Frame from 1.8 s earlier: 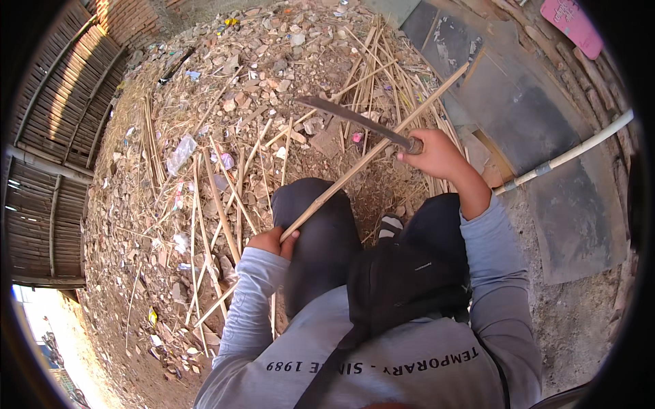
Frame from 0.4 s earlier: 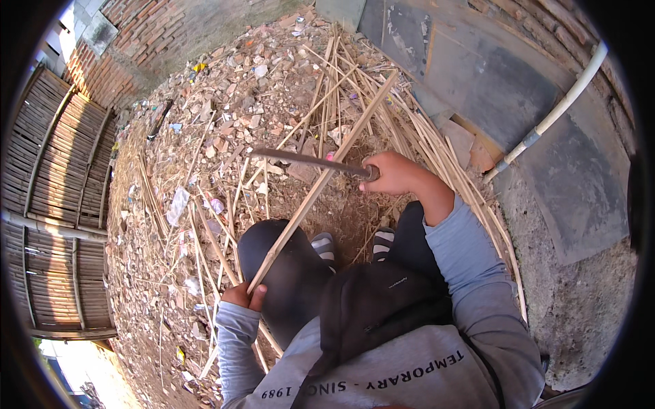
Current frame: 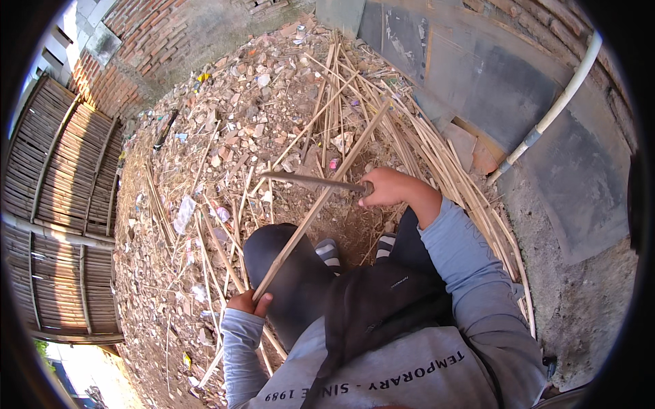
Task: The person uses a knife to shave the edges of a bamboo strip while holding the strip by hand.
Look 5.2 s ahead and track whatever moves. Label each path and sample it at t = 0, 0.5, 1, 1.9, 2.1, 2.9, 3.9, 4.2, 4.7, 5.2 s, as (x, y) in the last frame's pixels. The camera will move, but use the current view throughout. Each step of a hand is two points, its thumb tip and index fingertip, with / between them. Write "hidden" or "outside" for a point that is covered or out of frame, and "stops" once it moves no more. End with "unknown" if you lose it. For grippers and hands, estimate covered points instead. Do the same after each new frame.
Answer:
long curved knife: (317, 181) (330, 157) (337, 148) (315, 198) (313, 201) (320, 160) (304, 200) (321, 158) (320, 169) (315, 186)
left hand: (272, 295)/(256, 304) (274, 291)/(258, 299) (277, 289)/(258, 293) (279, 288)/(263, 290) (274, 289)/(261, 292) (275, 279)/(257, 285) (272, 283)/(259, 290) (271, 282)/(259, 290) (273, 295)/(258, 298) (274, 293)/(263, 295)
right hand: (362, 204)/(365, 192) (368, 192)/(375, 184) (368, 187)/(377, 180) (360, 210)/(365, 196) (360, 214)/(362, 197) (365, 187)/(369, 179) (358, 206)/(360, 195) (363, 190)/(369, 182) (372, 190)/(375, 183) (367, 200)/(369, 191)

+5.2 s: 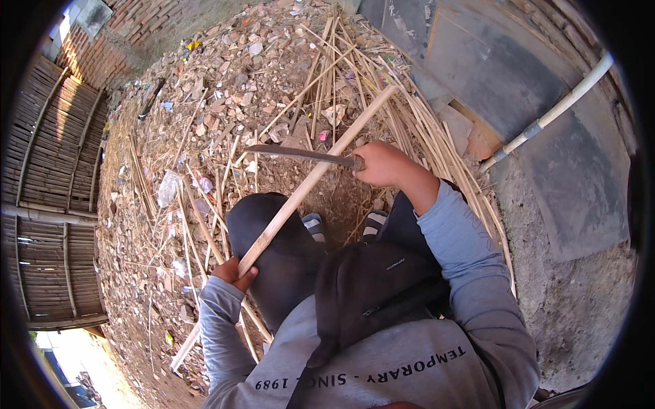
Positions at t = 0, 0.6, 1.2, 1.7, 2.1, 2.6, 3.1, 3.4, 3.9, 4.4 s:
long curved knife: (305, 154) (301, 164) (329, 117) (335, 111) (317, 127) (314, 131) (316, 131) (302, 154) (311, 137) (321, 127)
long flat bamboo strip: (290, 207) (291, 203) (290, 200) (288, 197) stops
right hand: (360, 173)/(363, 164) (358, 176)/(361, 168) (364, 160)/(371, 151) (365, 154)/(371, 148) (360, 161)/(364, 154) (362, 163)/(366, 155) (362, 161)/(365, 151) (357, 173)/(359, 164) (361, 166)/(365, 158) (365, 162)/(366, 154)

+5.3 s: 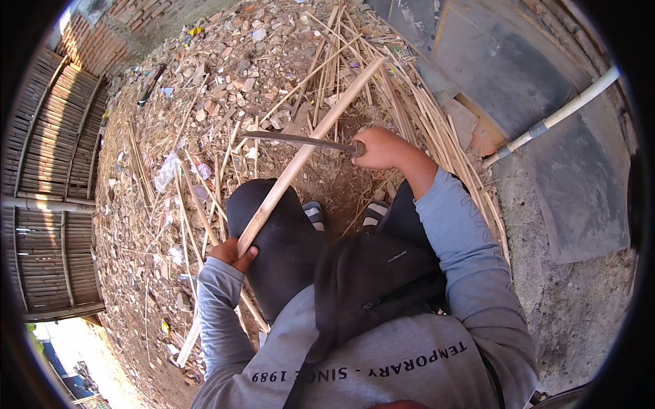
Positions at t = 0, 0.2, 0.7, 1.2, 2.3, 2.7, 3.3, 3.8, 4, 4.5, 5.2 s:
long curved knife: (304, 140) (303, 139) (309, 125) (300, 143) (313, 121) (310, 129) stops

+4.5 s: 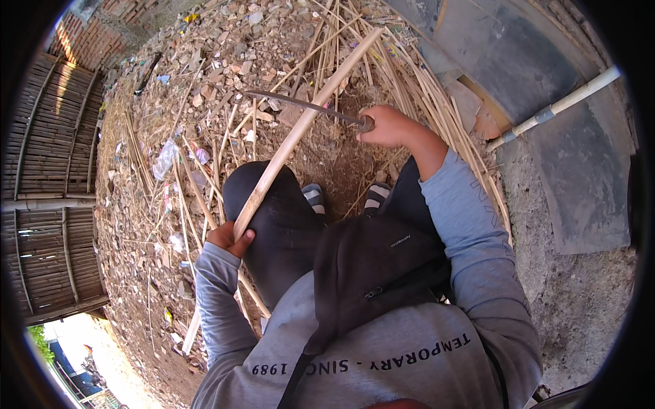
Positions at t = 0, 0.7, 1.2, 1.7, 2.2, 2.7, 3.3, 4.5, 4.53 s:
long curved knife: (309, 105) (311, 106) (318, 92) (308, 116) (321, 107) (323, 100) (327, 94) (321, 97) (321, 97)
long flat bamboo strip: (279, 157) (279, 158) (278, 157) (276, 167) (276, 169) (274, 173) (275, 173) (276, 167) (276, 167)
right hand: (361, 139)/(364, 127) (360, 139)/(363, 127) (368, 126)/(371, 118) (367, 137)/(369, 129) (372, 134)/(375, 127) (369, 133)/(374, 128) stops

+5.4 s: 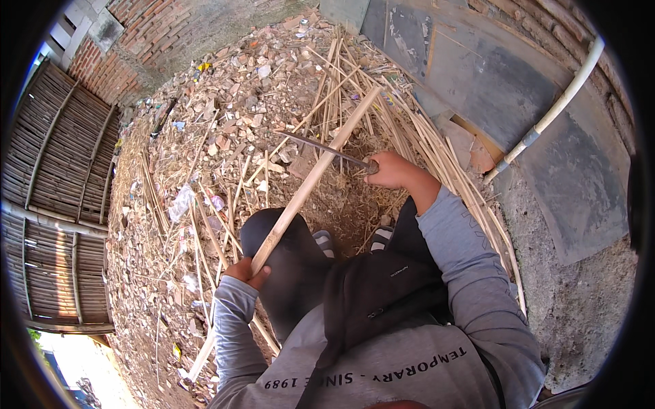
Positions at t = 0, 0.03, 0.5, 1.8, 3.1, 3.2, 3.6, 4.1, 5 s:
long curved knife: (327, 149) (327, 149) (334, 144) (312, 176) (317, 164) (317, 164) (334, 143) (323, 153) (331, 143)
right hand: (367, 179)/(372, 171) (367, 179)/(372, 170) (369, 177)/(375, 170) (360, 194)/(364, 184) (361, 189)/(365, 179) (362, 187)/(366, 178) (368, 175)/(375, 167) (365, 182)/(370, 173) (366, 178)/(372, 168)

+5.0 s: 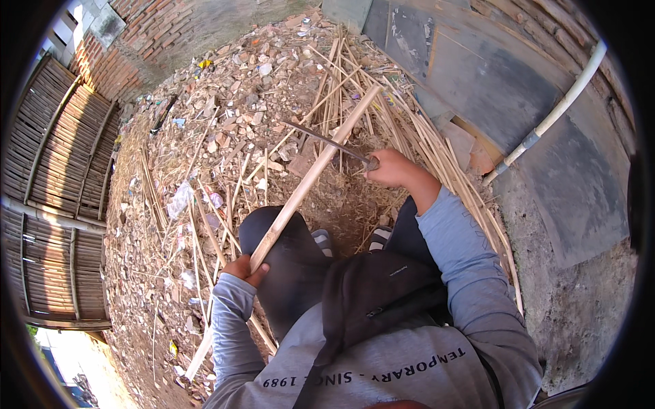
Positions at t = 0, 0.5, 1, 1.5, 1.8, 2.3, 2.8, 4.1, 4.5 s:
long curved knife: (332, 142) (329, 146) (314, 166) (322, 152) (322, 155) (317, 162) (320, 155) (310, 167) (313, 159)
right hand: (366, 177)/(372, 168) (366, 177)/(373, 170) (359, 190)/(363, 179) (363, 183)/(369, 174) (363, 182)/(369, 172) (361, 187)/(367, 179) stops

